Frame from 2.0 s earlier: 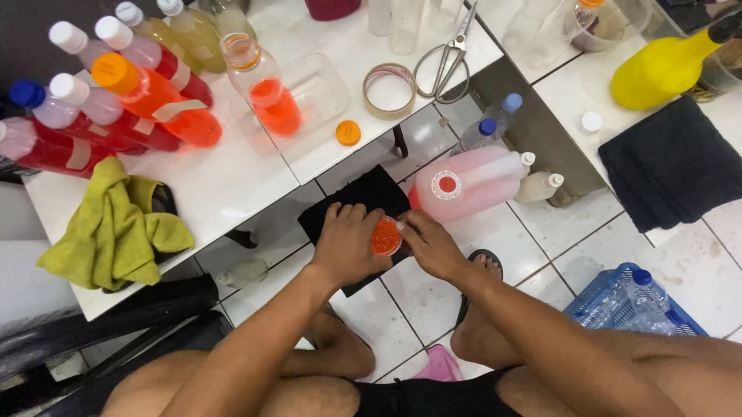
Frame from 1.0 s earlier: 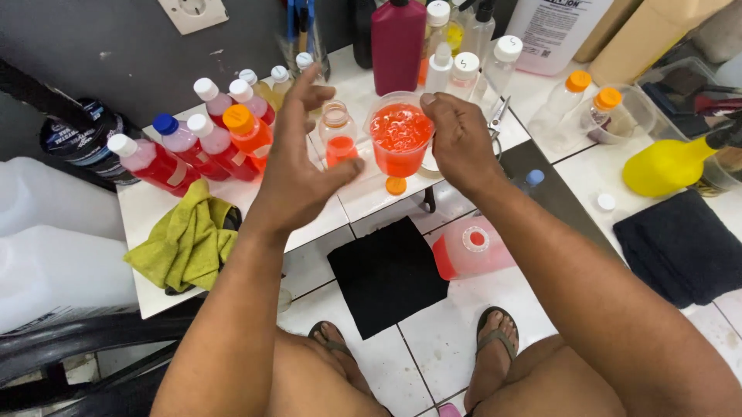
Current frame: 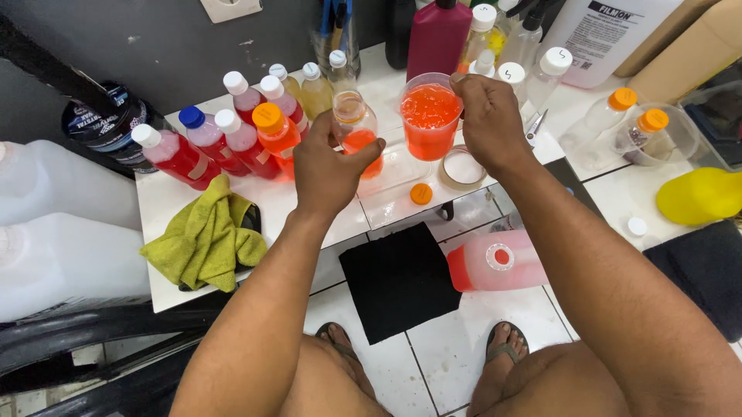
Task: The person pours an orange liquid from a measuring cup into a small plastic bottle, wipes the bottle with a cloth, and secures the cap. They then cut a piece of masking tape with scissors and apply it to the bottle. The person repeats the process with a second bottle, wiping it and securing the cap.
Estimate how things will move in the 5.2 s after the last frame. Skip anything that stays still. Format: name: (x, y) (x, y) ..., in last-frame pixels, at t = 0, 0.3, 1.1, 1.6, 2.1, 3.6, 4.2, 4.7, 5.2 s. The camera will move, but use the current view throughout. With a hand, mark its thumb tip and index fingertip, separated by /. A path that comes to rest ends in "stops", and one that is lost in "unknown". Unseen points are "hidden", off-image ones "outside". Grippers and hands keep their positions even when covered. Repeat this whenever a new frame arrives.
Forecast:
clear plastic measuring cup: (430, 117) (424, 118) (405, 117) (387, 118) (387, 114) (388, 105) (394, 107) (395, 102) (395, 98)
small clear plastic bottle of orange liquid: (357, 134) (345, 130) (342, 155) (336, 157) (338, 158) (341, 163) stops
left hand: (378, 143)/(346, 116) (370, 147)/(344, 132) (359, 182)/(333, 143) (348, 182)/(327, 138) (354, 182)/(328, 136) (356, 184)/(337, 137) stops
right hand: (463, 73)/(448, 107) (456, 78)/(434, 100) (426, 77)/(416, 105) (386, 71)/(424, 99) (382, 67)/(423, 94) (386, 52)/(429, 80) (387, 61)/(429, 87) (386, 59)/(423, 87) (385, 54)/(420, 80)

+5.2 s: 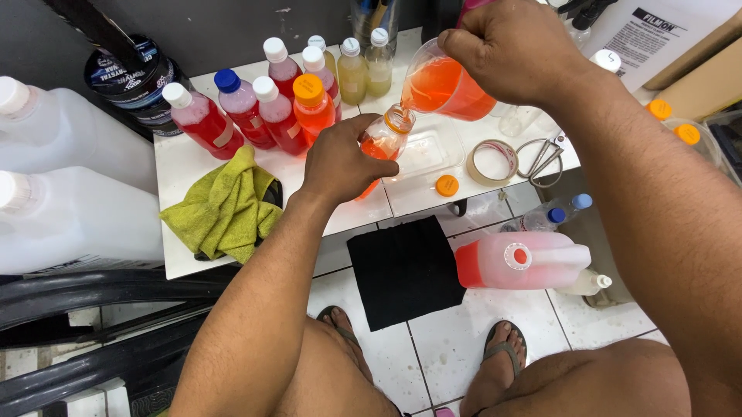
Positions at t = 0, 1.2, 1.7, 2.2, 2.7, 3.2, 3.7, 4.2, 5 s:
left hand: (394, 169)/(381, 119) (397, 170)/(379, 117) (397, 169)/(380, 119) (395, 170)/(386, 126) (407, 169)/(386, 127) stops
right hand: (446, 36)/(477, 67) (442, 41)/(478, 65) (443, 41)/(485, 67) (433, 43)/(472, 66) (425, 50)/(458, 67) (426, 42)/(462, 69) (427, 42)/(459, 68) (428, 42)/(460, 67) (433, 46)/(455, 77)

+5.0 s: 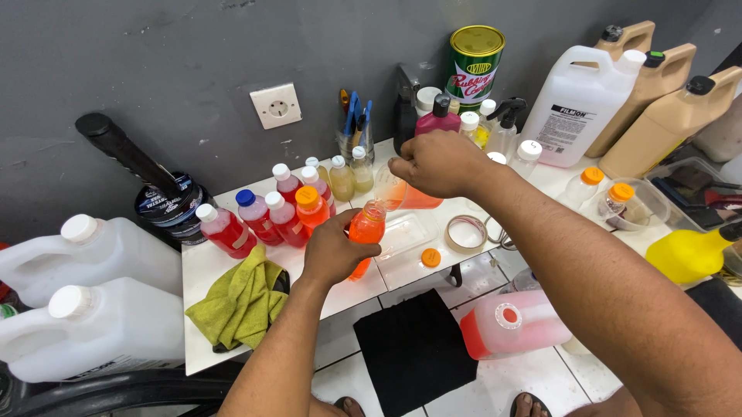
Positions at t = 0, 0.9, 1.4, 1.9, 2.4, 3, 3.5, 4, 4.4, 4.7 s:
clear plastic measuring cup: (405, 189) (407, 207) (410, 218) stops
small clear plastic bottle of orange liquid: (365, 235) (362, 225) (370, 211) (376, 208) (363, 216) (361, 219) (330, 222) (337, 226) (350, 230) (366, 238)
dark grey cloth: (281, 284) (281, 284) (281, 284) (281, 284) (281, 284) (263, 312) (302, 326) (332, 310) (419, 291) (410, 248)
left hand: (388, 247)/(367, 215) (380, 237)/(360, 203) (392, 222)/(367, 189) (396, 219)/(371, 183) (381, 227)/(357, 190) (380, 230)/(356, 193) (350, 232)/(325, 194) (360, 239)/(335, 200) (381, 245)/(354, 204) (398, 256)/(380, 215)
right hand: (392, 160)/(413, 177) (429, 189)/(426, 208) (428, 200)/(427, 221) (424, 205)/(431, 217) (319, 323)/(327, 322) (309, 285)/(309, 288) (312, 277)/(307, 281) (360, 295)/(346, 287) (437, 276)/(424, 249) (417, 249)/(403, 247)

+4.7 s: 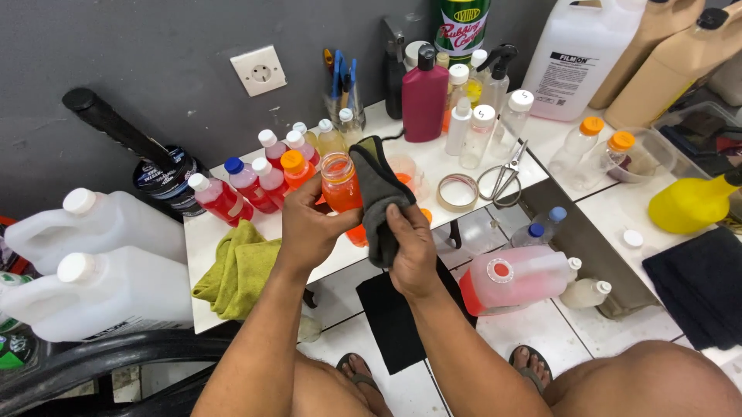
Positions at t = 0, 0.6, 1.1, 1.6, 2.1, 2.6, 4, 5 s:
small clear plastic bottle of orange liquid: (344, 196) (356, 204) (345, 206) (347, 205) (364, 208) (388, 224) (390, 228) (388, 239)
orange bottle cap: (425, 215) (425, 215) (425, 215) (421, 217) (417, 220) (412, 188) (394, 195) (399, 213)
dark grey cloth: (380, 199) (381, 178) (375, 237) (426, 256) (432, 262) (458, 223) (454, 242) (459, 243)
left hand: (377, 211)/(358, 172) (373, 230)/(335, 149) (352, 224)/(315, 145) (356, 222)/(335, 159) (378, 220)/(366, 179) (400, 240)/(401, 203) (400, 240)/(404, 207) (407, 265)/(412, 227)
right hand: (393, 202)/(380, 201) (381, 179)/(361, 163) (370, 203)/(345, 220) (415, 225)/(427, 232) (414, 227)/(427, 216) (429, 198)/(400, 177) (387, 214)/(402, 186) (408, 224)/(381, 211)

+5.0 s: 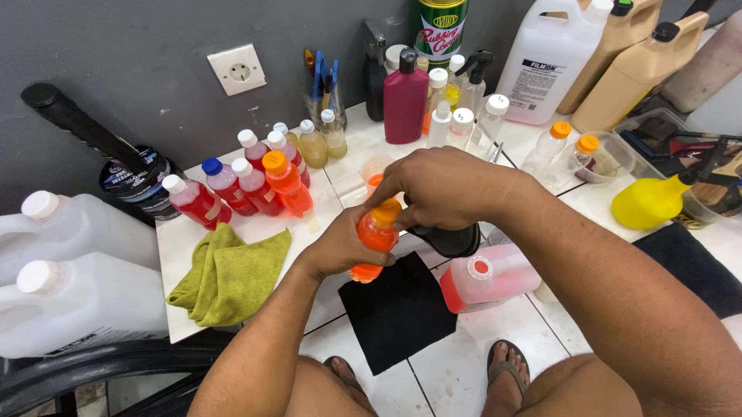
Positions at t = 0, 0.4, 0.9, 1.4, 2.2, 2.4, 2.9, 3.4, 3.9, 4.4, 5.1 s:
small clear plastic bottle of orange liquid: (374, 237) (371, 229) (372, 229) (367, 219) (365, 218) (337, 200) (328, 204) (342, 196) (361, 213) (364, 222) (380, 215)
orange bottle cap: (386, 211) (377, 198) (380, 194) (368, 182) (354, 184) (330, 173) (307, 169) (323, 158) (352, 169) (359, 180) (392, 167)
dark grey cloth: (450, 237) (432, 247) (432, 235) (420, 231) (372, 176) (353, 201) (362, 233) (375, 230) (370, 184) (375, 193) (406, 191)
left hand: (394, 262)/(398, 225) (389, 252)/(392, 218) (391, 249)/(392, 220) (396, 228)/(380, 200) (308, 190)/(382, 168) (306, 175)/(360, 156) (261, 161)/(325, 161) (327, 168)/(341, 155) (337, 206)/(323, 146) (328, 172)/(365, 171) (330, 166)/(400, 182)
right hand: (396, 222)/(368, 209) (368, 211)/(371, 190) (362, 206)/(380, 187) (362, 173)/(398, 180) (368, 191)/(366, 171) (355, 194)/(347, 157) (358, 209)/(344, 204) (363, 237)/(370, 200) (374, 154)/(347, 157) (336, 190)/(347, 190) (362, 199)/(373, 178)

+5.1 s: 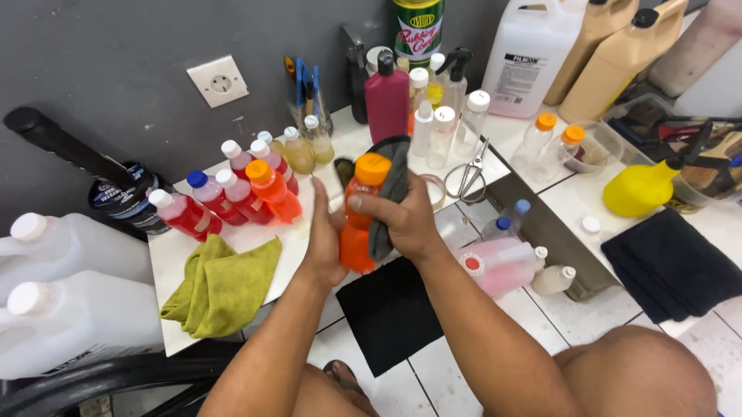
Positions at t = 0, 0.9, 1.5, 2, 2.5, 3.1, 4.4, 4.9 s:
small clear plastic bottle of orange liquid: (363, 217) (350, 212) (328, 203) (327, 208) (327, 213) (335, 220) (327, 216) (222, 219)
orange bottle cap: (372, 168) (346, 173) (304, 176) (310, 173) (316, 170) (299, 177) (302, 182) (180, 188)
dark grey cloth: (388, 191) (373, 237) (367, 256) (313, 206) (332, 198) (386, 255) (369, 254) (364, 282)
left hand: (312, 169)/(385, 182) (392, 192)/(371, 169) (347, 176)/(316, 168) (290, 194)/(303, 176) (293, 181)/(320, 154) (317, 187)/(322, 169) (324, 189)/(329, 199) (231, 179)/(209, 194)
right hand: (344, 201)/(355, 180) (339, 243)/(339, 229) (374, 208)/(363, 246) (335, 208)/(323, 162) (344, 182)/(337, 150) (369, 232)/(353, 227) (374, 219)/(352, 248) (359, 256)/(358, 259)

